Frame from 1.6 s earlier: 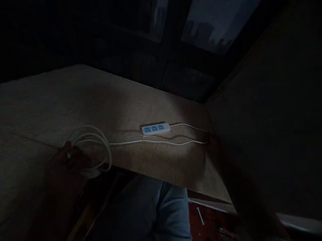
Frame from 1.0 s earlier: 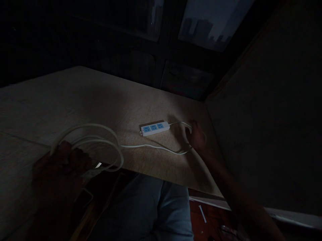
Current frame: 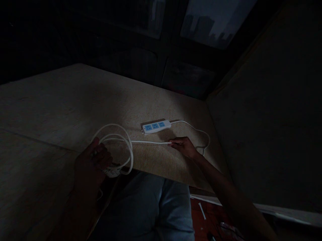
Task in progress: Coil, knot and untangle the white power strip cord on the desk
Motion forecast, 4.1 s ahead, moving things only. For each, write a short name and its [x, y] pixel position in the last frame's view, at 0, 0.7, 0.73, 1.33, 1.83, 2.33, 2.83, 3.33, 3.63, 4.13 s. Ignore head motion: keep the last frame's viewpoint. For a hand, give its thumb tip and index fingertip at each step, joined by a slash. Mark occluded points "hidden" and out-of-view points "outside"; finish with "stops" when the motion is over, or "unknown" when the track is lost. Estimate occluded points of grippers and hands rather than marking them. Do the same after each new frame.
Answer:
white power strip with cord: [131, 142] [154, 140] [155, 140] [155, 141] [160, 146] [164, 153] stops
right hand: [169, 145]/[167, 144] [179, 141]/[173, 136] [179, 142]/[171, 137] [163, 159]/[159, 157] [176, 156]/[174, 154] [177, 157]/[173, 162] [182, 155]/[175, 157] [176, 167]/[173, 158] [175, 159]/[170, 154] [176, 158]/[173, 160]

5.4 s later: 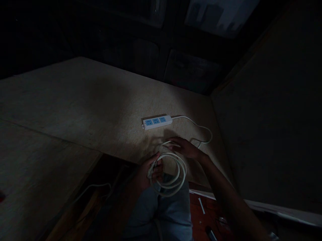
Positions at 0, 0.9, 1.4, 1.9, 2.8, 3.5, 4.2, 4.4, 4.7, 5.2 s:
white power strip with cord: [166, 154] [156, 142] [150, 136] [154, 130] [158, 128] [161, 133] [163, 143] [163, 144] [162, 142] [158, 137]
left hand: [161, 154]/[159, 164] [139, 146]/[144, 146] [130, 145]/[136, 144] [137, 140]/[142, 140] [155, 147]/[161, 145] [154, 139]/[156, 138] [152, 138]/[158, 151] [155, 144]/[155, 150] [154, 143]/[151, 150] [145, 135]/[140, 145]
right hand: [170, 148]/[167, 141] [173, 159]/[174, 164] [172, 144]/[171, 145] [176, 130]/[168, 134] [164, 138]/[165, 134] [167, 139]/[167, 137] [166, 147]/[166, 148] [167, 146]/[163, 147] [171, 151]/[166, 151] [175, 158]/[179, 163]

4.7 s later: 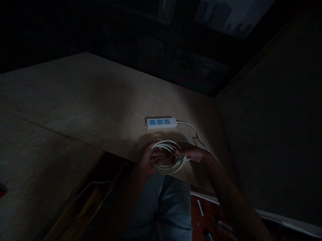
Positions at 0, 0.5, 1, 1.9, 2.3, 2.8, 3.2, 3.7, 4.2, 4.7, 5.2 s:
white power strip with cord: [166, 143] [162, 138] [150, 129] [148, 134] [153, 140] [139, 145] [139, 143] [153, 139] [153, 137] [146, 141] [152, 138]
left hand: [157, 143]/[154, 151] [149, 135]/[144, 146] [123, 126]/[117, 136] [116, 133]/[105, 145] [123, 139]/[114, 156] [109, 140]/[96, 160] [111, 140]/[101, 158] [129, 142]/[124, 158] [125, 140]/[122, 156] [109, 145]/[102, 165] [118, 147]/[115, 167]
right hand: [175, 153]/[169, 152] [179, 160]/[182, 165] [180, 159]/[178, 160] [185, 151]/[180, 149] [177, 150]/[174, 146] [157, 154]/[156, 160] [150, 155]/[157, 161] [159, 137]/[159, 143] [163, 165]/[160, 160] [171, 156]/[166, 159] [188, 140]/[184, 140]

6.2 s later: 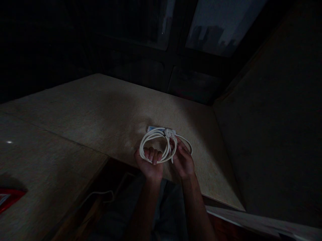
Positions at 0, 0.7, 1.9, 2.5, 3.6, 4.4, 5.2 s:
white power strip with cord: [161, 134] [162, 136] [165, 147] [166, 149] [167, 164] [161, 158] [155, 150]
left hand: [139, 146]/[146, 159] [146, 148]/[155, 148] [155, 152]/[159, 156] [154, 150]/[155, 162] [166, 162]/[165, 171] [146, 159]/[145, 170] [136, 150]/[133, 159]
right hand: [178, 145]/[175, 137] [167, 141]/[167, 135] [166, 157]/[165, 154] [172, 164]/[169, 161] [168, 171]/[162, 166] [174, 155]/[173, 158] [183, 164]/[180, 168]

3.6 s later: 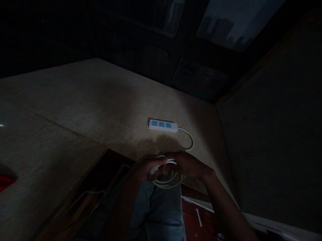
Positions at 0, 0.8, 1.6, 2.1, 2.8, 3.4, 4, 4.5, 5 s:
white power strip with cord: [168, 160] [162, 154] [156, 145] [158, 152] [154, 150] [156, 147] [159, 159] [158, 153] [157, 151]
left hand: [167, 158]/[165, 167] [147, 154]/[145, 165] [137, 144]/[133, 153] [137, 152]/[133, 165] [134, 151]/[131, 163] [138, 147]/[135, 157] [141, 158]/[138, 170] [142, 153]/[139, 164] [141, 152]/[138, 163]
right hand: [168, 167]/[162, 161] [175, 151]/[174, 154] [184, 161]/[180, 164] [167, 156]/[160, 151] [167, 165]/[149, 159] [157, 159]/[149, 150] [157, 162]/[150, 157] [153, 149]/[151, 148] [162, 165]/[159, 163]

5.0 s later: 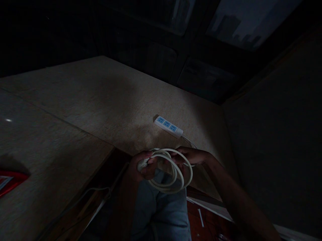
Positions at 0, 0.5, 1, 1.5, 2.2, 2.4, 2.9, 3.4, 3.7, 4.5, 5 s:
white power strip with cord: [167, 153] [162, 150] [167, 149] [168, 159] [166, 158] [166, 156] [166, 152] [166, 148] [165, 148] [161, 136] [156, 131]
left hand: [150, 153]/[148, 163] [140, 150]/[138, 161] [156, 150]/[154, 159] [153, 160]/[149, 170] [149, 159]/[147, 169] [149, 155]/[146, 166] [153, 153]/[150, 164] [155, 148]/[151, 159] [153, 147]/[150, 158] [139, 138]/[139, 149] [134, 140]/[140, 152]
right hand: [172, 167]/[167, 164] [167, 158]/[162, 160] [169, 139]/[168, 140] [167, 150]/[162, 144] [163, 155]/[157, 157] [160, 150]/[157, 153] [162, 153]/[163, 154] [169, 146]/[169, 150] [169, 148]/[170, 153] [175, 136]/[173, 139] [167, 139]/[168, 131]

